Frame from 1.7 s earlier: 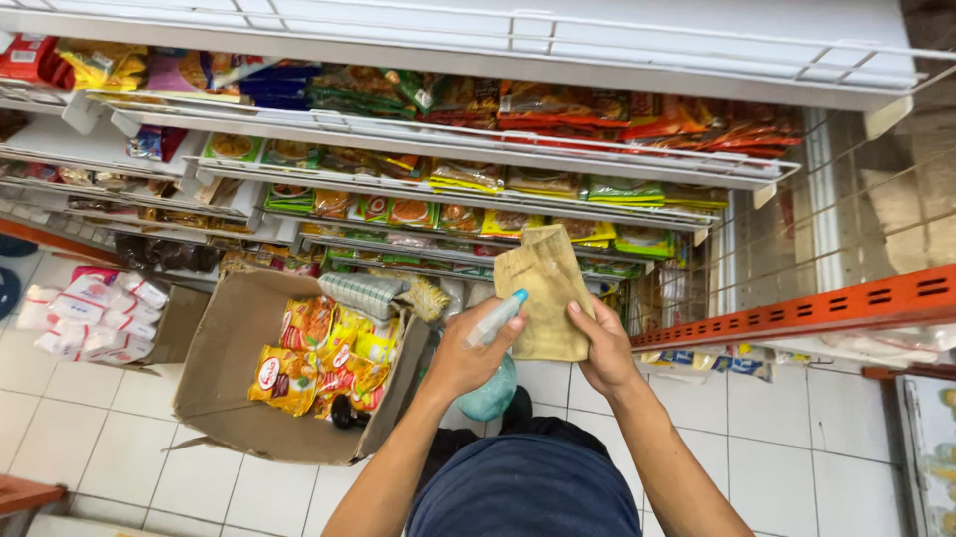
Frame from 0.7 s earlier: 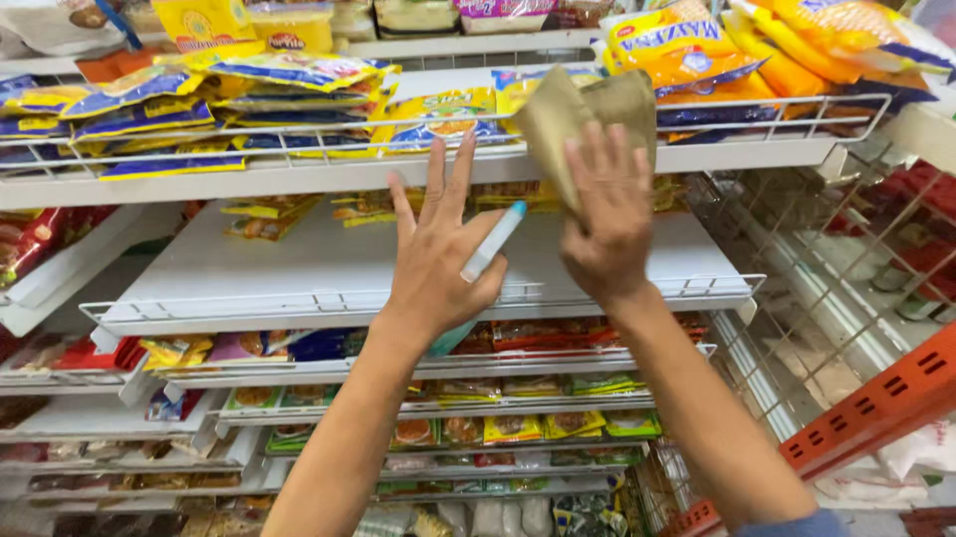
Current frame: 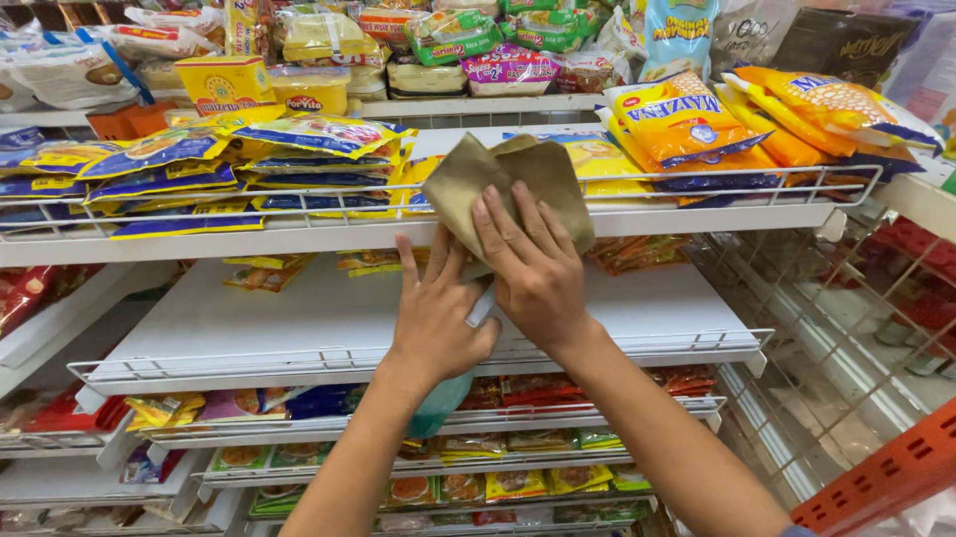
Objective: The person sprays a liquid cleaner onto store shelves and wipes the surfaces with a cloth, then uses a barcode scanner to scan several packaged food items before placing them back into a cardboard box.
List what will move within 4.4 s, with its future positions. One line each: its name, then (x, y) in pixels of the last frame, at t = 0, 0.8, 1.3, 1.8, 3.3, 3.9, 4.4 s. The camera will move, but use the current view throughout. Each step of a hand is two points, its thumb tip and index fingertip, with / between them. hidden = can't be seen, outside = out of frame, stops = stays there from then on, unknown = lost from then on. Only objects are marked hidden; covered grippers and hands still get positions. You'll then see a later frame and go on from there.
teal spray bottle with white trigger head: (456, 358) (438, 366) (428, 376) (430, 366) (596, 348) (603, 340) (571, 337)
tan cleaning cloth: (509, 194) (508, 223) (510, 224) (595, 205) (802, 202) (831, 191) (697, 190)
left hand: (488, 322)/(487, 295) (468, 330)/(478, 305) (467, 332)/(475, 305) (469, 330)/(483, 300) (624, 303)/(634, 270) (630, 301)/(631, 271) (590, 306)/(602, 269)
right hand: (505, 247)/(483, 203) (508, 264)/(483, 217) (502, 262)/(487, 211) (554, 253)/(559, 189) (738, 240)/(756, 188) (771, 224)/(812, 168) (658, 230)/(674, 186)

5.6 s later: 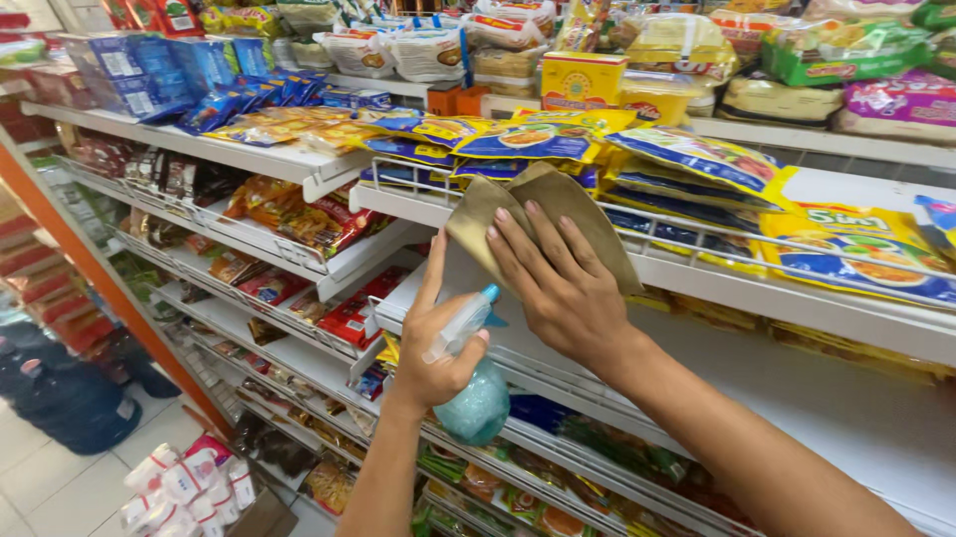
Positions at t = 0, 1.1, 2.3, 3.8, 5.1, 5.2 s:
teal spray bottle with white trigger head: (468, 370) (384, 309) (382, 324) (481, 373) (732, 439) (759, 441)
tan cleaning cloth: (541, 231) (456, 204) (426, 207) (572, 245) outside (939, 311)
left hand: (477, 334)/(488, 302) (399, 280)/(399, 250) (403, 287)/(399, 254) (518, 348)/(521, 317) (772, 425)/(810, 390) (806, 422)/(841, 387)
right hand: (531, 277)/(496, 227) (440, 242)/(413, 202) (413, 252)/(398, 221) (550, 284)/(516, 235) outside (908, 365)/(892, 297)

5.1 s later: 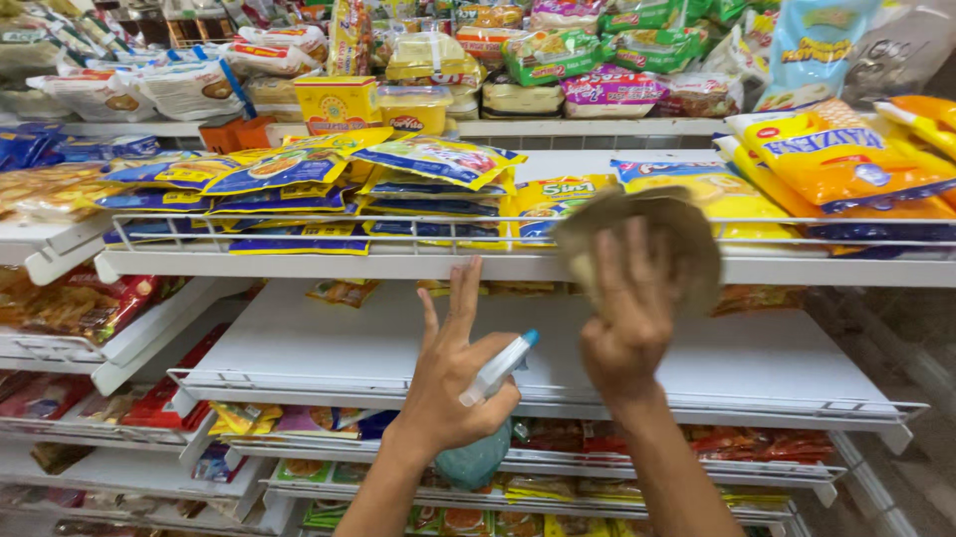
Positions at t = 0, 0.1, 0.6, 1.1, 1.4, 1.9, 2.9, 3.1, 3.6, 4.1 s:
teal spray bottle with white trigger head: (481, 416) (500, 409) (576, 401) (677, 410) (703, 406) (653, 411) (268, 482) (210, 482) (149, 478) (282, 479)
tan cleaning cloth: (641, 251) (581, 256) (774, 245) outside (909, 247) (786, 257) (310, 289) (230, 295) (153, 296) (308, 297)
left hand: (508, 390)/(525, 348) (529, 377)/(543, 338) (613, 373)/(632, 333) (718, 383)/(741, 349) (734, 377)/(757, 343) (677, 383)/(692, 343) (283, 425)/(279, 390) (204, 430)/(206, 402) (144, 437)/(131, 406) (291, 438)/(289, 395)
right hand: (612, 304)/(602, 238) (580, 303)/(548, 255) (724, 298)/(737, 228) (907, 300)/(949, 222) (889, 285)/(883, 227) (756, 301)/(748, 245) (302, 351)/(241, 304) (220, 363)/(149, 311) (146, 372)/(72, 328) (306, 365)/(252, 323)

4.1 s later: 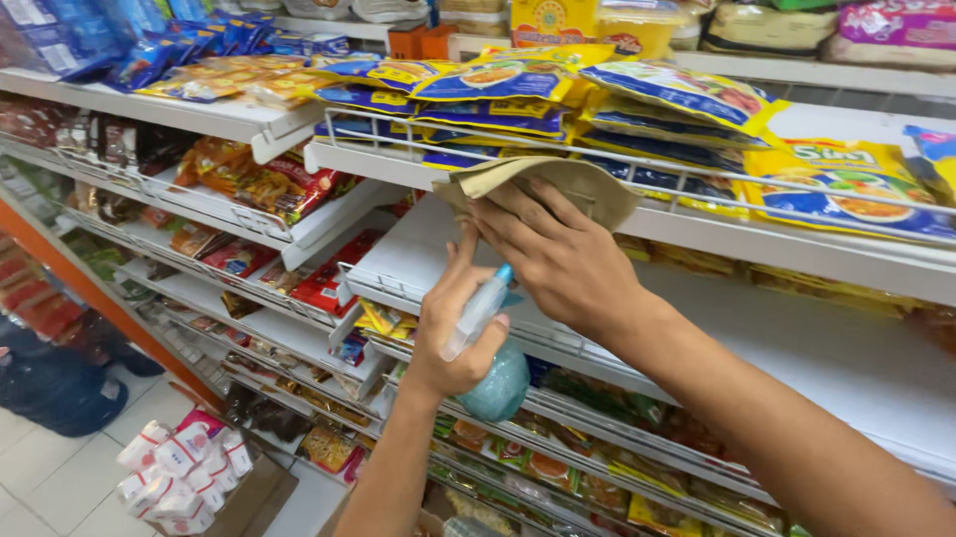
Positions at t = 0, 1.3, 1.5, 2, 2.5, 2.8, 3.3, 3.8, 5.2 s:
teal spray bottle with white trigger head: (487, 354) (801, 476) (810, 481) (823, 488) (830, 490) (830, 488) (825, 494) outside outside
tan cleaning cloth: (538, 197) (925, 446) (954, 470) outside (946, 468) outside outside outside outside
left hand: (499, 321)/(504, 284) (843, 469)/(847, 430) (836, 472)/(844, 432) (846, 481)/(856, 436) (852, 481)/(866, 436) (850, 479)/(868, 439) (845, 486)/(863, 443) outside/(952, 487) outside
right hand: (520, 261)/(485, 211) (876, 493)/(898, 427) (927, 491)/(934, 448) (929, 509)/(955, 460) (921, 500)/(950, 450) outside outside outside outside

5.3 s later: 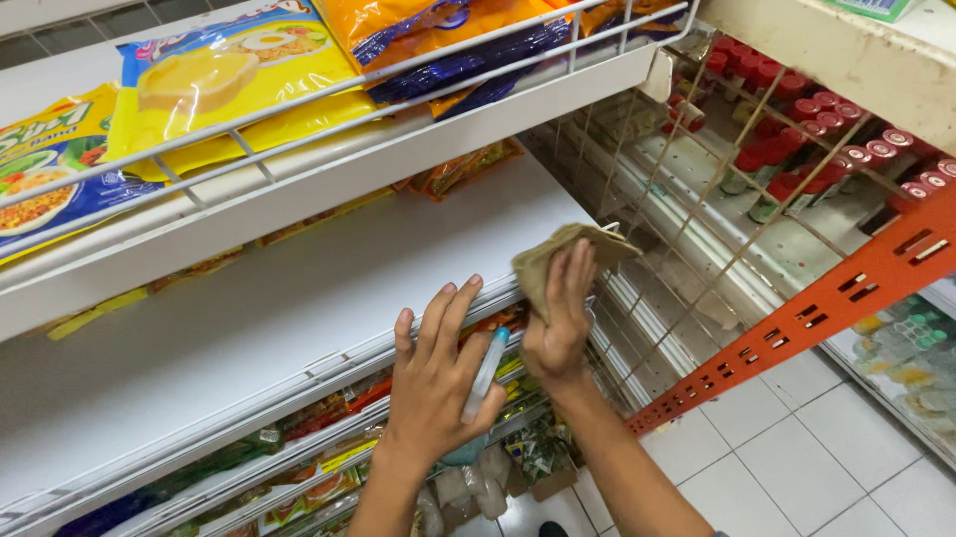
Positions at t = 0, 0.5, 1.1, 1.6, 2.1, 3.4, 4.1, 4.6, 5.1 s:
teal spray bottle with white trigger head: (471, 409) (446, 414) (274, 514) (306, 508) outside (358, 509) outside outside outside
tan cleaning cloth: (571, 263) (555, 270) (344, 364) (385, 351) (341, 386) (393, 356) (332, 373) (68, 532) outside
left hand: (496, 386)/(486, 344) (464, 391)/(455, 349) (289, 479)/(265, 442) (328, 479)/(315, 435) (285, 514)/(269, 472) (374, 480)/(359, 434) (319, 520)/(295, 483) outside outside
right hand: (544, 293)/(560, 251) (530, 316)/(546, 262) (338, 400)/(312, 364) (395, 370)/(352, 357) (343, 423)/(293, 407) (383, 409)/(346, 380) (320, 430)/(276, 410) outside outside

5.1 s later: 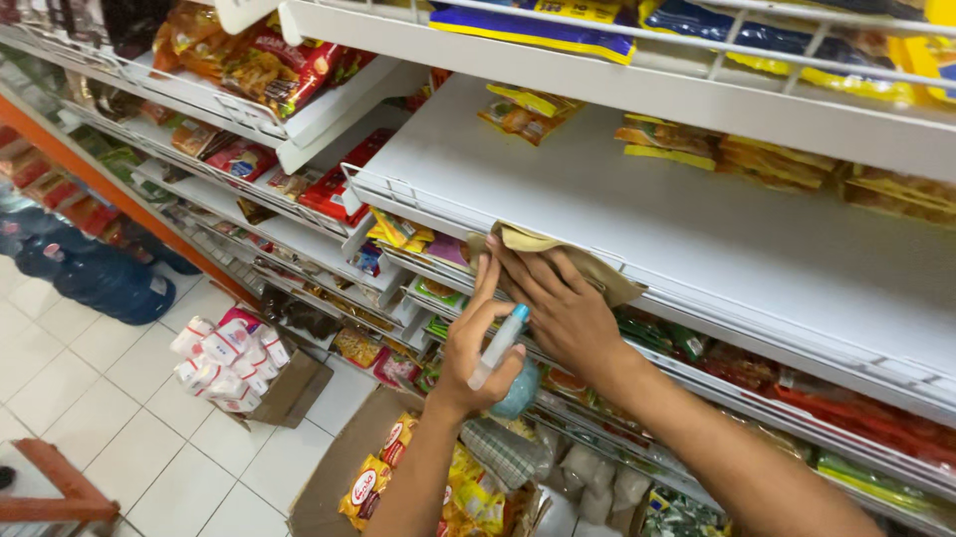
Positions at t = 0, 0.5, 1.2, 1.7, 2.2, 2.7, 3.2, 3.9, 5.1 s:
teal spray bottle with white trigger head: (506, 368) (636, 420) outside outside (744, 469) (506, 363) (392, 309) (400, 309) (715, 438)
tan cleaning cloth: (556, 265) (693, 309) outside outside (803, 349) (562, 259) (409, 208) (422, 206) (792, 330)
left hand: (514, 346)/(516, 313) (649, 404)/(661, 366) outside outside (761, 449)/(774, 415) (515, 335)/(512, 309) (394, 280)/(383, 260) (403, 283)/(389, 257) (729, 417)/(730, 367)
right hand: (527, 308)/(500, 254) (671, 361)/(640, 310) outside outside (753, 383)/(739, 337) (533, 299)/(499, 247) (401, 261)/(366, 203) (413, 265)/(398, 221) (762, 380)/(714, 314)

